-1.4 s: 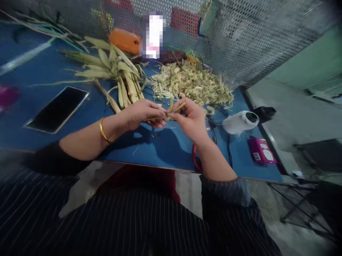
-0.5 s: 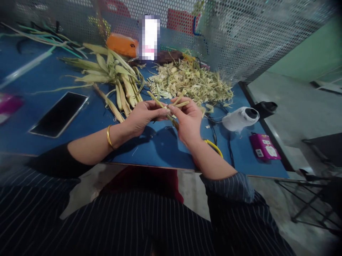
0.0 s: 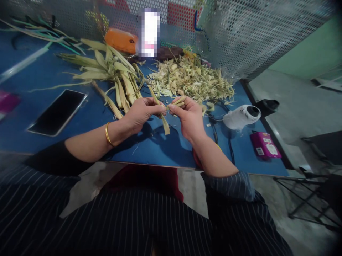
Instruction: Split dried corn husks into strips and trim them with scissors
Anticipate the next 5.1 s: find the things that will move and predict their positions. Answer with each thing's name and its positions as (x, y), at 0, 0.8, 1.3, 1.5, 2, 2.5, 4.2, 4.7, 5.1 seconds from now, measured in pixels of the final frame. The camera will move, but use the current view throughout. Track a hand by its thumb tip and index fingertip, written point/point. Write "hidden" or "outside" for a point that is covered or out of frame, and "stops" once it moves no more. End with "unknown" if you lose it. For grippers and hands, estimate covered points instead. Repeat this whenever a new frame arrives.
cross-shaped folded corn husk strips: (165, 110) (165, 110) (145, 87) (137, 76) (141, 82) (142, 85) (147, 95) (156, 103) (156, 103)
left hand: (168, 110)/(165, 110) (167, 109)/(165, 114) (148, 80)/(147, 87) (138, 69)/(134, 75) (141, 77)/(138, 81) (142, 78)/(141, 83) (147, 90)/(148, 94) (158, 101)/(155, 106) (158, 101)/(158, 106)
right hand: (170, 103)/(174, 102) (173, 106)/(170, 111) (179, 99)/(179, 96) (184, 127)/(188, 121) (202, 136)/(202, 130) (147, 113)/(150, 111) (167, 101)/(168, 104) (166, 99)/(169, 103) (164, 102)/(165, 105)

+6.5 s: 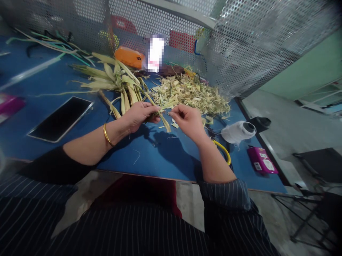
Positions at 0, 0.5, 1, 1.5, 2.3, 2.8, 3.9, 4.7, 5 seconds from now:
cross-shaped folded corn husk strips: (161, 112) (165, 128) (160, 108) (166, 115) (162, 108) (164, 123) (167, 127) (167, 126) (161, 110)
left hand: (162, 109)/(158, 114) (168, 128)/(163, 133) (163, 108)/(162, 109) (165, 119)/(156, 125) (164, 107)/(164, 108) (165, 124)/(162, 121) (171, 131)/(162, 127) (172, 128)/(164, 125) (166, 110)/(157, 109)
right hand: (171, 114)/(174, 118) (170, 119)/(173, 122) (166, 116)/(168, 121) (172, 110)/(172, 117) (166, 114)/(170, 121) (171, 116)/(172, 122) (169, 120)/(173, 124) (172, 118)/(175, 124) (166, 117)/(166, 124)

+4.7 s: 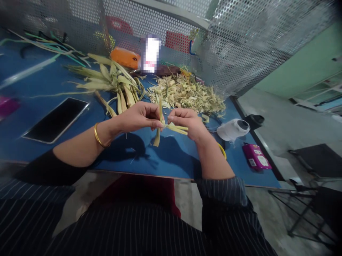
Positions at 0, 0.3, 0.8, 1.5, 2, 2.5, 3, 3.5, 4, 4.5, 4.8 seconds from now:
cross-shaped folded corn husk strips: (162, 124) (156, 109) (163, 122) (157, 110) (164, 127) (161, 122) (161, 113) (160, 118) stops
left hand: (168, 127)/(159, 124) (162, 109)/(153, 108) (167, 123)/(160, 122) (162, 110)/(153, 110) (168, 128)/(162, 126) (165, 125)/(157, 122) (164, 113)/(161, 115) (165, 120)/(159, 121) (167, 119)/(161, 119) (166, 118)/(162, 119) (164, 123)/(161, 122)
right hand: (167, 117)/(171, 123) (162, 116)/(162, 123) (166, 119)/(169, 122) (166, 114)/(168, 123) (165, 117)/(169, 123) (166, 118)/(167, 124) (162, 119)/(164, 122) (168, 114)/(166, 121) stops

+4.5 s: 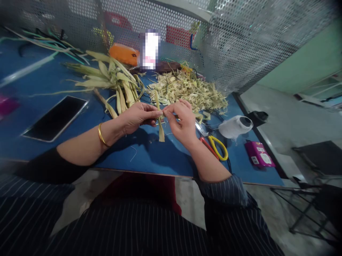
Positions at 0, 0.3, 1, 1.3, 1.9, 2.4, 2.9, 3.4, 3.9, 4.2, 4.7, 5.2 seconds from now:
cross-shaped folded corn husk strips: (161, 115) (160, 118) (161, 110) (159, 112) (162, 117) (154, 106) (158, 105) (157, 106) (157, 108) (160, 112) stops
scissors with red and yellow handles: (207, 137) (207, 137) (207, 137) (207, 137) (207, 137) (207, 137) (205, 137) (212, 134) (178, 126) (173, 126) (173, 129) (180, 126)
left hand: (166, 115)/(162, 117) (163, 120)/(160, 119) (164, 110)/(162, 111) (162, 111)/(158, 115) (165, 119)/(165, 119) (158, 103)/(153, 106) (156, 102)/(153, 103) (156, 104)/(153, 104) (157, 108)/(155, 108) (160, 112)/(158, 112) (159, 112)/(158, 113) (161, 112)/(161, 115)
right hand: (167, 111)/(166, 118) (166, 111)/(167, 118) (164, 113)/(165, 115) (166, 112)/(167, 118) (168, 119)/(169, 120) (170, 123)/(170, 126) (208, 145)/(210, 137) (208, 143)/(212, 126) (174, 138)/(177, 125) (170, 136)/(172, 125) (168, 135)/(168, 129) (175, 136)/(178, 125)

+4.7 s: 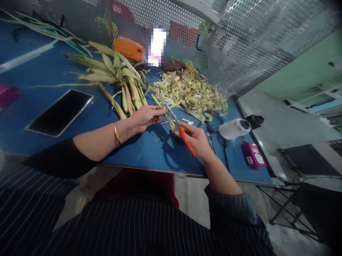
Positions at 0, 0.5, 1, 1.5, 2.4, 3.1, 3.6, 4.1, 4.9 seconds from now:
scissors with red and yellow handles: (181, 129) (188, 126) (184, 130) (192, 129) (182, 131) (183, 131) (184, 132) (181, 135) (184, 136)
left hand: (166, 111)/(164, 112) (168, 111)/(168, 114) (168, 117)/(168, 121) (166, 106)/(164, 106) (163, 104)/(162, 101) (166, 107)/(165, 104) (167, 108)/(166, 106) (166, 107)/(164, 104) (166, 105)/(165, 104)
right hand: (175, 134)/(174, 128) (182, 135)/(183, 125) (179, 138)/(178, 129) (188, 138)/(185, 127) (175, 142)/(179, 130) (177, 139)/(180, 127) (178, 139)/(178, 131) (182, 140)/(185, 131) (170, 112)/(175, 118)

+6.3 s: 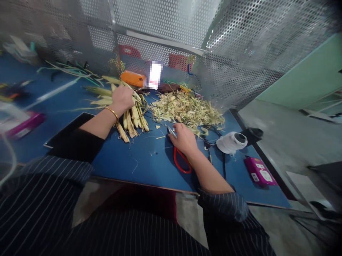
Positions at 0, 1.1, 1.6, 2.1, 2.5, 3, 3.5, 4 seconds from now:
long flat corn husk: hidden (163, 125) (155, 121) (164, 126) (172, 119) (172, 128) (161, 123) (161, 117)
right hand: (171, 134)/(173, 128) (162, 134)/(163, 136) (163, 135)/(165, 135) (179, 128)/(176, 129) (197, 121)/(195, 123) (179, 127)/(180, 128) (182, 145)/(183, 138) (183, 151)/(183, 140)

